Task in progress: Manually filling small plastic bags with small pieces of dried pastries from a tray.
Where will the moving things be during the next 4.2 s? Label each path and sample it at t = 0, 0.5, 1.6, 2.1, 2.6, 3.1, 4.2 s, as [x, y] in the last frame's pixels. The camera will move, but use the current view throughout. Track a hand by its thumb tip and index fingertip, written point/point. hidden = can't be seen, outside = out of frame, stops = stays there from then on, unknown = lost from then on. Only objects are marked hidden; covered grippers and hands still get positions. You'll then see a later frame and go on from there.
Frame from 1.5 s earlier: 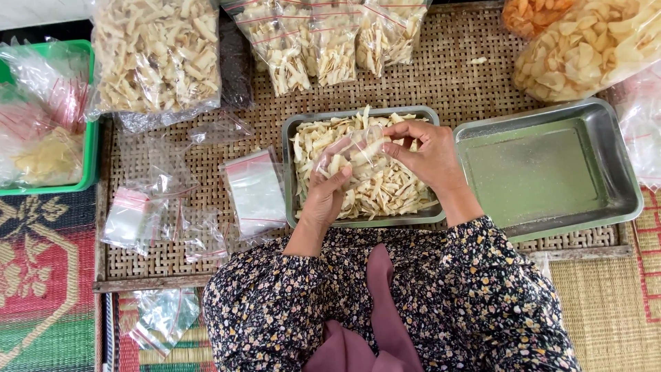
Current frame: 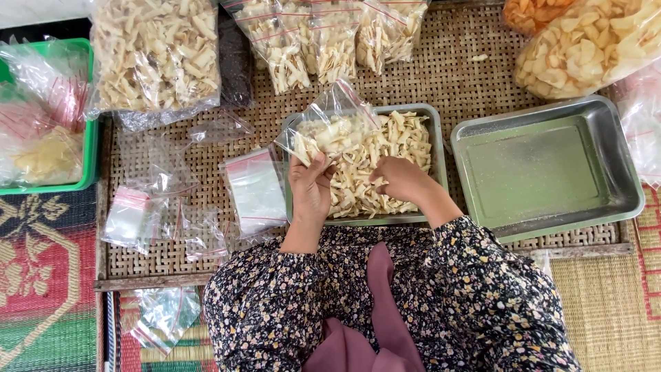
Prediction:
small clear zip bag of pastries: [328, 128] [332, 128] [345, 135] [348, 137] [350, 142] stops
pinch of dried pastry pieces: [378, 182] [380, 174] [397, 120] hidden hidden hidden hidden
left hand: [321, 155]/[311, 146] [325, 157]/[313, 146] [336, 158]/[328, 151] [344, 159]/[335, 147] [347, 160]/[344, 150] [346, 163]/[339, 149] [355, 162]/[351, 142]
right hand: [379, 191]/[374, 183] [380, 180]/[381, 175] [400, 119]/[406, 112] [383, 134]/[388, 125] [377, 138]/[380, 133] [378, 135]/[378, 133] [374, 154]/[375, 148]

